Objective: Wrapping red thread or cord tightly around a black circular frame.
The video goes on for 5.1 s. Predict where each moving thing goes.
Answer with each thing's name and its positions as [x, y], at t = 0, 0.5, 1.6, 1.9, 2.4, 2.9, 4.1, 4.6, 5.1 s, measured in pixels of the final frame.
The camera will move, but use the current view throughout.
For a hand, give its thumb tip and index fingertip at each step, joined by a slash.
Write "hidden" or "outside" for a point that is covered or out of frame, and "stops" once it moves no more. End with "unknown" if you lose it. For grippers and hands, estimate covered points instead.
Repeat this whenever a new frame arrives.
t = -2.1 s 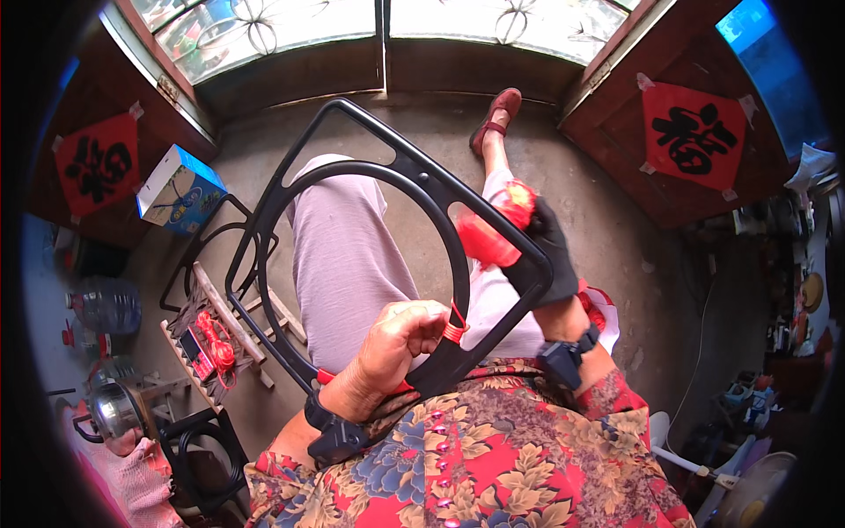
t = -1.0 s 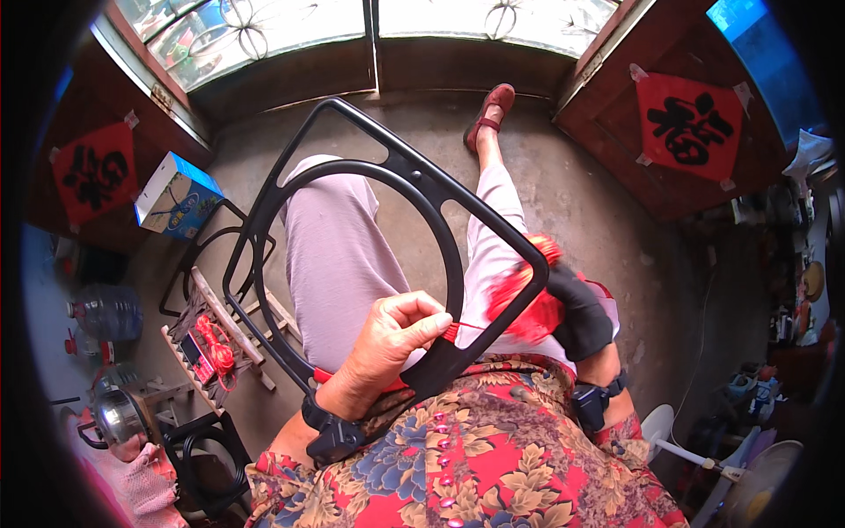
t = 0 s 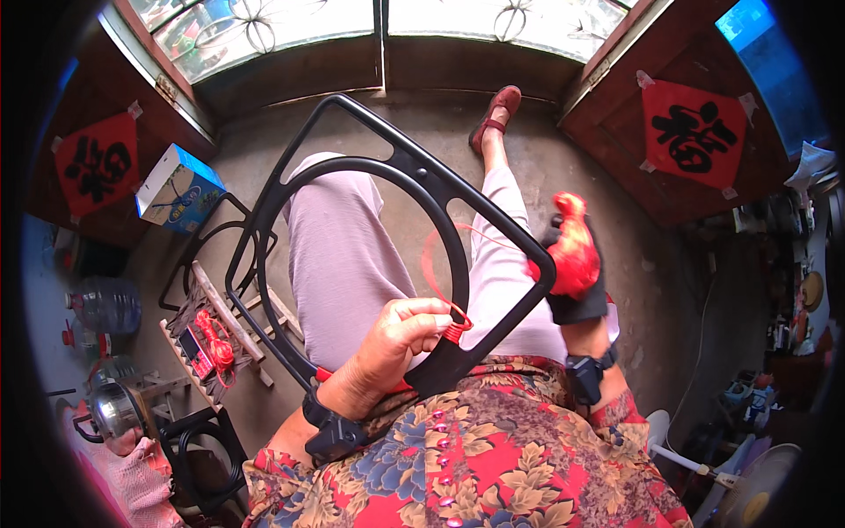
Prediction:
bundle of red cord: [569, 251] [627, 300] [466, 242] [606, 284] [562, 286] [461, 290] [511, 309] [497, 284] [453, 293]
left hand: [442, 316]/[459, 319] [453, 308]/[457, 313] [427, 298]/[449, 303] [443, 321]/[458, 321] [458, 315]/[457, 319] [447, 297]/[460, 309] [461, 322]/[461, 327] [453, 319]/[455, 322] [449, 304]/[464, 301]
right hand: [557, 249]/[551, 234] [641, 281]/[627, 282] [493, 267]/[482, 250] [615, 259]/[598, 258] [586, 277]/[566, 265] [468, 274]/[446, 259] [532, 307]/[518, 284] [513, 287]/[484, 253] [461, 278]/[427, 270]

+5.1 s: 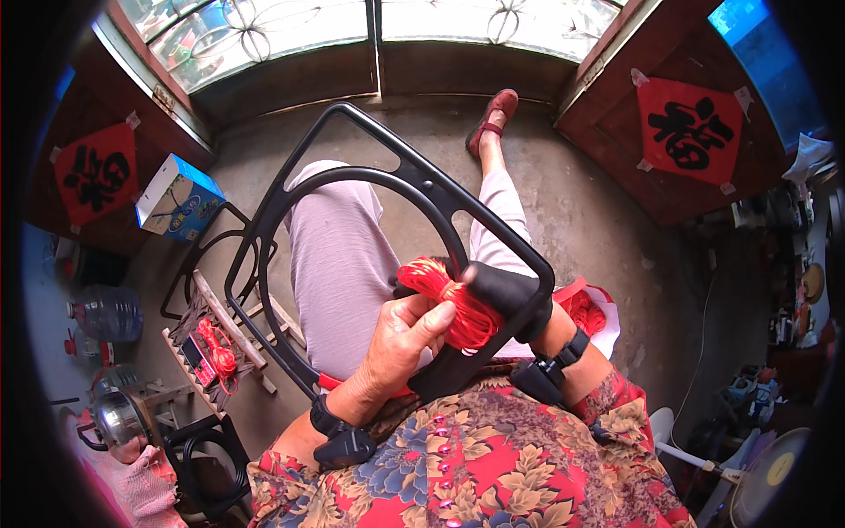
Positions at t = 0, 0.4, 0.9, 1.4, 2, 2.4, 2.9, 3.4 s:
bundle of red cord: [450, 298] [442, 259] [589, 300] [535, 291] [471, 277] [468, 279] [478, 270] [459, 290]
left hand: [447, 309]/[462, 306] [427, 297]/[451, 318] [456, 319]/[464, 327] [456, 317]/[458, 322] stops
right hand: [458, 283]/[425, 276] [481, 281]/[477, 244] [592, 291]/[577, 275] [556, 281]/[541, 265] [490, 271]/[470, 246] [483, 270]/[459, 245] [498, 271]/[477, 242] [479, 295]/[449, 265]

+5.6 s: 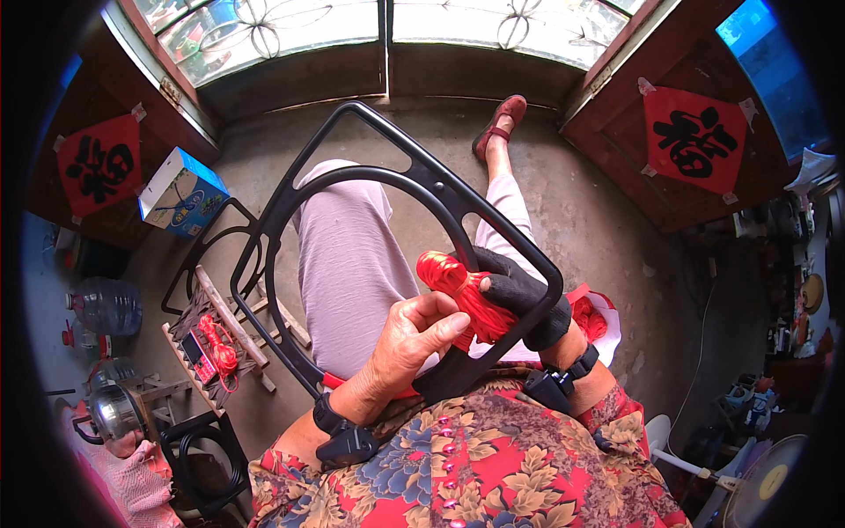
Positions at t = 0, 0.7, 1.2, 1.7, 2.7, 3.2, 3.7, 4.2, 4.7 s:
bundle of red cord: hidden hidden [463, 295] [460, 298] [590, 261] [579, 332] [506, 341] [558, 333] [608, 299]
left hand: [464, 317]/[464, 321] [462, 313]/[464, 318] [462, 309]/[464, 317] [465, 307]/[472, 307] [453, 308]/[476, 320] [464, 309]/[469, 316] [463, 314]/[468, 320] [454, 324]/[457, 334] [450, 330]/[451, 338]

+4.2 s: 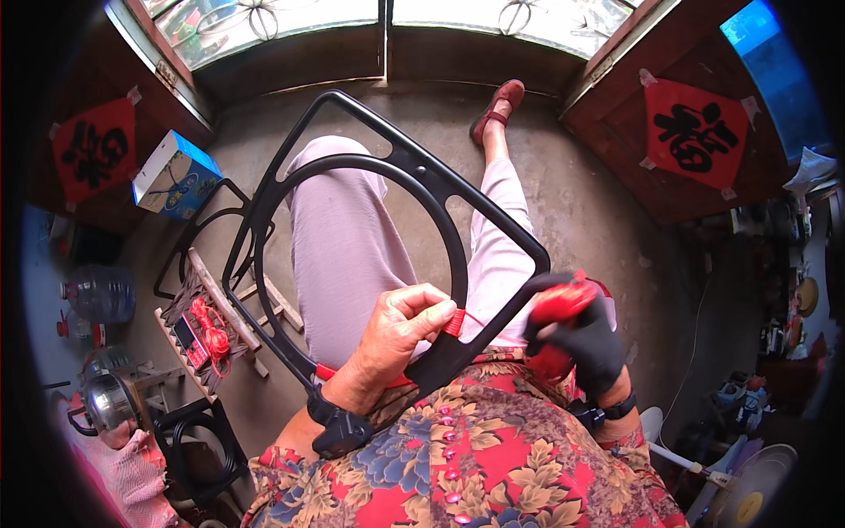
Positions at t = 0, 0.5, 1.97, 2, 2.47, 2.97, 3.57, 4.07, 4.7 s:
bundle of red cord: [558, 317] [606, 286] [641, 269] [644, 272] [572, 271] [460, 283] [618, 267] [596, 276] [458, 286]
left hand: [451, 305]/[454, 316] [447, 311]/[448, 320] [428, 292]/[459, 308] [429, 292]/[458, 309] [455, 303]/[456, 308] [443, 291]/[460, 300] [442, 296]/[470, 313] [456, 303]/[457, 304] [449, 302]/[462, 304]
right hand: [544, 330]/[535, 293] [631, 261]/[608, 249] [638, 258]/[631, 245] [655, 254]/[642, 248] [595, 269]/[580, 255] [473, 275]/[460, 253] [602, 265]/[607, 239] [600, 285]/[601, 255] [480, 285]/[456, 260]

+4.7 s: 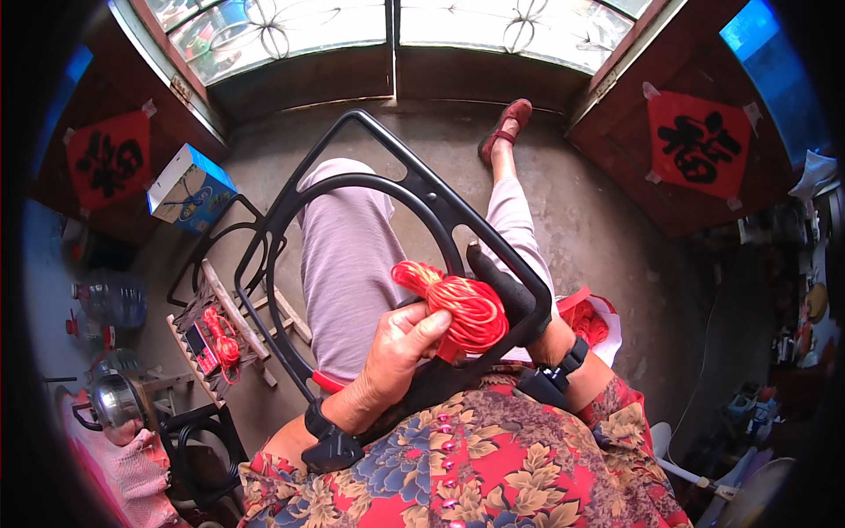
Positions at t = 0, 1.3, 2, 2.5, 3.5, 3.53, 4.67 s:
bundle of red cord: [456, 302] [477, 300] [495, 252] [596, 317] [490, 252] [507, 253] [469, 313]
left hand: [446, 318]/[461, 320] [455, 335]/[455, 333] [430, 310]/[462, 324] [459, 322]/[461, 323] [431, 314]/[465, 329] [432, 317]/[466, 333] [445, 308]/[467, 317]
right hand: [476, 302]/[454, 278] [492, 310]/[475, 269] [536, 280]/[517, 269] [612, 315]/[601, 298] [532, 264]/[510, 266] [546, 262]/[523, 265] [484, 287]/[472, 285]

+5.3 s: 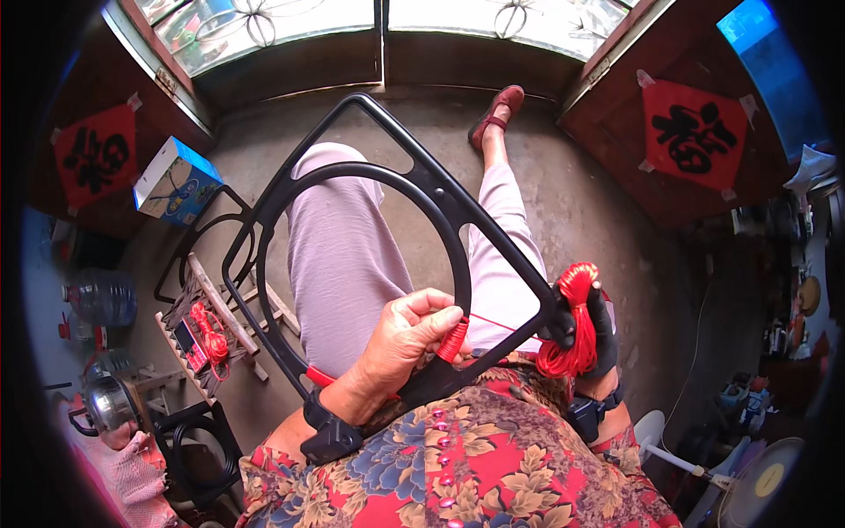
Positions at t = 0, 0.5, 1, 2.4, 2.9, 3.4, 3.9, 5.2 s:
bundle of red cord: [574, 321] [580, 282] [457, 295] [497, 305] [441, 292] [630, 289] [503, 309] [573, 285]
left hand: [451, 308]/[465, 315] [452, 308]/[452, 314] [444, 297]/[462, 298] [450, 311]/[451, 313] [421, 288]/[454, 304] [440, 296]/[465, 312] [452, 307]/[451, 309] [451, 301]/[453, 302]
right hand: [606, 282]/[567, 289] [603, 272]/[580, 261] [482, 293]/[466, 262] [505, 309]/[489, 276] [488, 270]/[470, 257] [640, 270]/[624, 264] [513, 311]/[498, 285] [596, 275]/[577, 261]

